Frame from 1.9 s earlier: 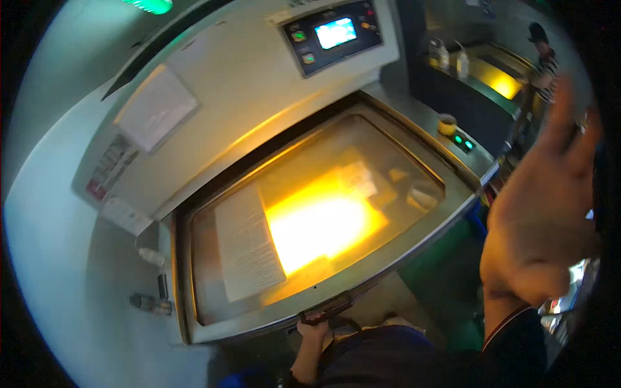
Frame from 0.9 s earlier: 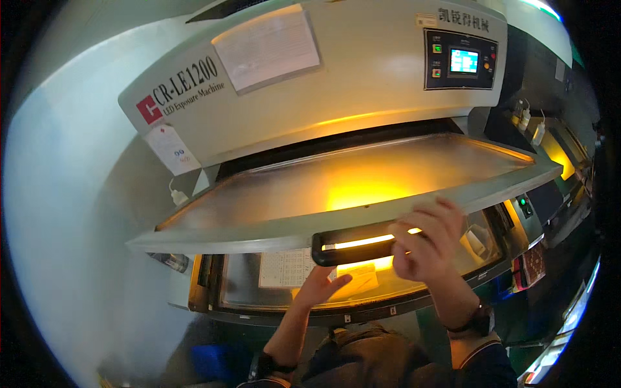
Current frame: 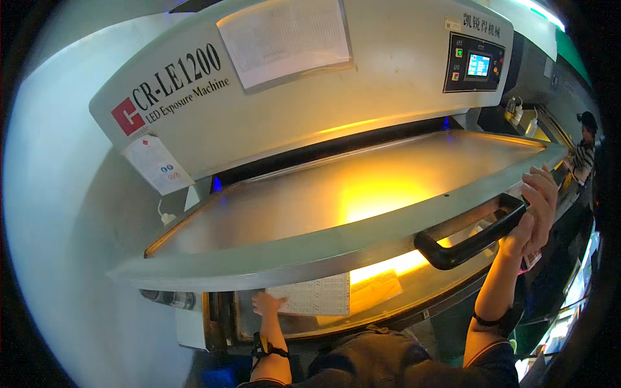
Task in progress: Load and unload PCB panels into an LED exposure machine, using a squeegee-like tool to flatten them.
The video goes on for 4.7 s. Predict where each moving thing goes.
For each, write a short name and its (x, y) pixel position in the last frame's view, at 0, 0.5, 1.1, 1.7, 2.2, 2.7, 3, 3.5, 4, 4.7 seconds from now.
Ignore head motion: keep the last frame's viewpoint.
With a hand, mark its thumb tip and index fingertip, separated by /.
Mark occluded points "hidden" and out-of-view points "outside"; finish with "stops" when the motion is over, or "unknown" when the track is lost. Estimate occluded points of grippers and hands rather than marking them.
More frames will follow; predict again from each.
beige PCB panel: (309, 293) (313, 285) (420, 344) outside hidden hidden hidden hidden hidden hidden
left hand: (287, 298)/(256, 293) (281, 297)/(267, 294) (327, 359)/(334, 347) outside outside outside (382, 387)/outside outside outside (329, 331)/(330, 323)
right hand: (528, 218)/(525, 185) (524, 221)/(543, 196) (422, 383)/(413, 376) outside outside outside unknown

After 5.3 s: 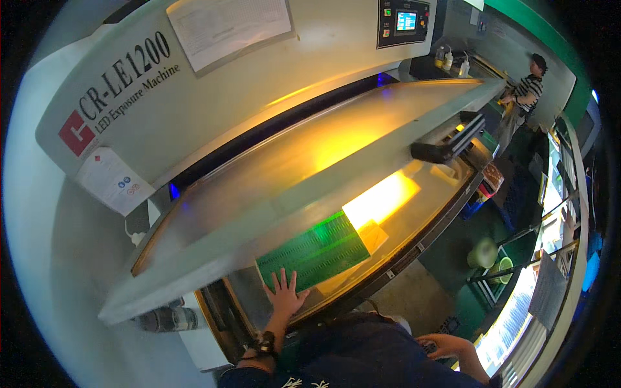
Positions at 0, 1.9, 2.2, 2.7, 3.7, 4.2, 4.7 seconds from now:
hinged exposure frame lid with black handle: (310, 179) (349, 186) (341, 188) (334, 218) stops
green PCB panel: (312, 252) (290, 214) stops
yellow squeegee with blue edge: (367, 244) (367, 244) (367, 244) (367, 244) (402, 263) (418, 271) (488, 238)
left hand: (305, 288)/(289, 271) (417, 273)/(404, 270) (406, 283)/(391, 280) (372, 255)/(364, 247) (350, 274)/(337, 256) (347, 268)/(336, 249) (359, 258)/(346, 240)
right hand: (423, 356)/(416, 338) (471, 330)/(468, 324) (471, 340)/(464, 333) (452, 291)/(451, 284) (382, 270)/(381, 256) (426, 284)/(422, 278) (502, 277)/(503, 271)

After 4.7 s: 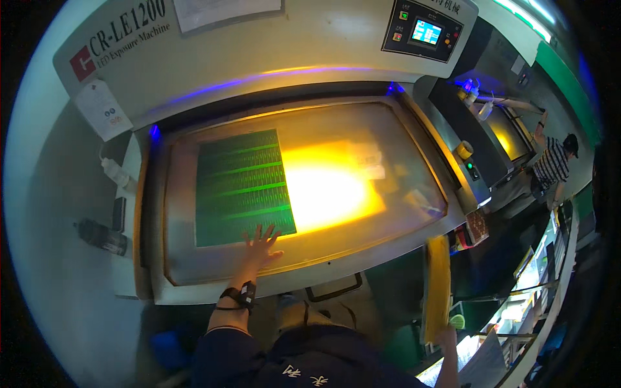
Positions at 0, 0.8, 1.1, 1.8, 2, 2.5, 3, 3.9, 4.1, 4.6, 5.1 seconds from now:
yellow squeegee with blue edge: (437, 289) (234, 219) (225, 141) (268, 267) (272, 259) (257, 127) (273, 238) (308, 249) (313, 249) (243, 245) (236, 133)
left hand: (288, 254)/(282, 232) (201, 233)/(208, 215) (196, 160)/(202, 145) (229, 294)/(238, 273) (236, 282)/(243, 260) (229, 147)/(236, 131) (240, 255)/(246, 237) (270, 283)/(273, 260) (277, 284)/(279, 259) (211, 257)/(221, 240) (207, 149)/(214, 135)
right hand: (439, 336)/(442, 330) (272, 223)/(261, 208) (256, 143)/(245, 133) (314, 275)/(298, 260) (317, 265)/(302, 250) (291, 130)/(279, 122) (317, 234)/(304, 222) (460, 181)/(476, 175) (438, 180)/(446, 172) (287, 243)/(279, 228) (268, 137)/(258, 127)

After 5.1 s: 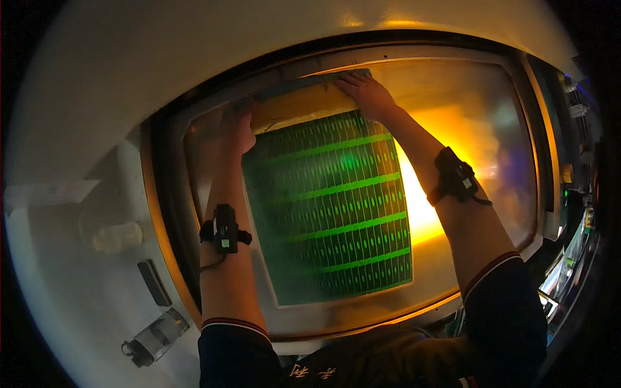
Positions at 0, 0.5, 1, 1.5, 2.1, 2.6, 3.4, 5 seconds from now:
hinged exposure frame lid with black handle: (369, 189) (369, 189) (369, 189) (369, 189) (402, 142) (432, 266) (586, 212) (586, 212)
green PCB panel: (332, 206) (332, 206) (332, 206) (332, 206) (332, 206) (332, 206) (334, 229) outside
yellow squeegee with blue edge: (301, 100) (348, 288) (386, 280) (382, 247) (383, 293) stops
left hand: (247, 131)/(257, 104) (299, 296)/(304, 273) (328, 292)/(344, 276) (349, 276)/(350, 254) (369, 283)/(392, 278) (421, 366)/(436, 370) (328, 321)/(297, 300) (362, 360)/(383, 352)
right hand: (357, 103)/(337, 83) (394, 273)/(384, 259) (431, 290)/(434, 276) (432, 329)/(430, 329) (464, 302)/(460, 298) (451, 302)/(450, 298) (428, 268)/(424, 249) outside

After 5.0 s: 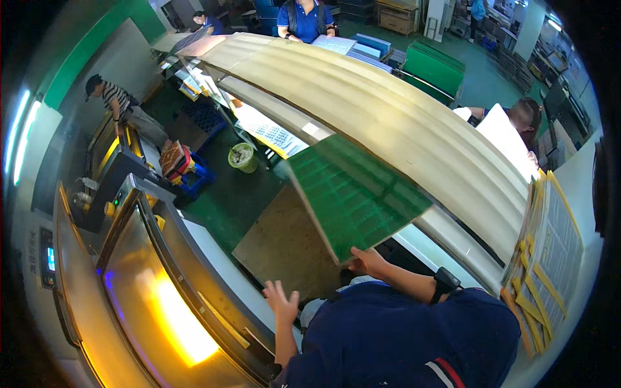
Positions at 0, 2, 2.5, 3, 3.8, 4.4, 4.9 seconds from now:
green PCB panel: (354, 197) (360, 185) stops
left hand: (294, 295)/(273, 284) (216, 347)/(195, 340) (293, 324)/(278, 317) (309, 312)/(303, 307) (311, 277)/(306, 273) (290, 285)/(292, 283) (218, 289)/(224, 283)

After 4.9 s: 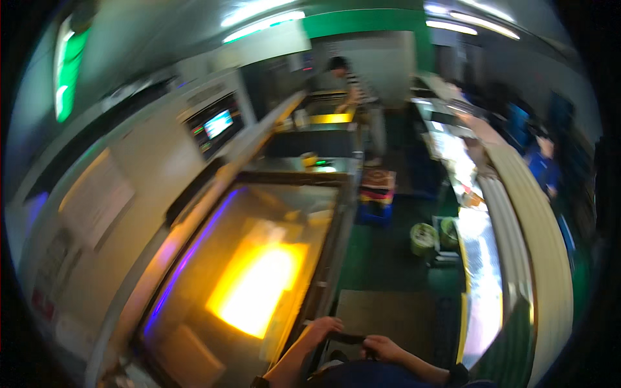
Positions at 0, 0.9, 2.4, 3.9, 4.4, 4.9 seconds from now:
hinged exposure frame lid with black handle: (170, 238) (170, 238) (170, 238) hidden (177, 291) (205, 320)
left hand: (334, 322)/(340, 323) (307, 336)/(309, 337) (226, 359)/(225, 360) outside outside outside
right hand: (363, 349)/(362, 355) (312, 305)/(310, 305) (321, 297)/(315, 298) unknown

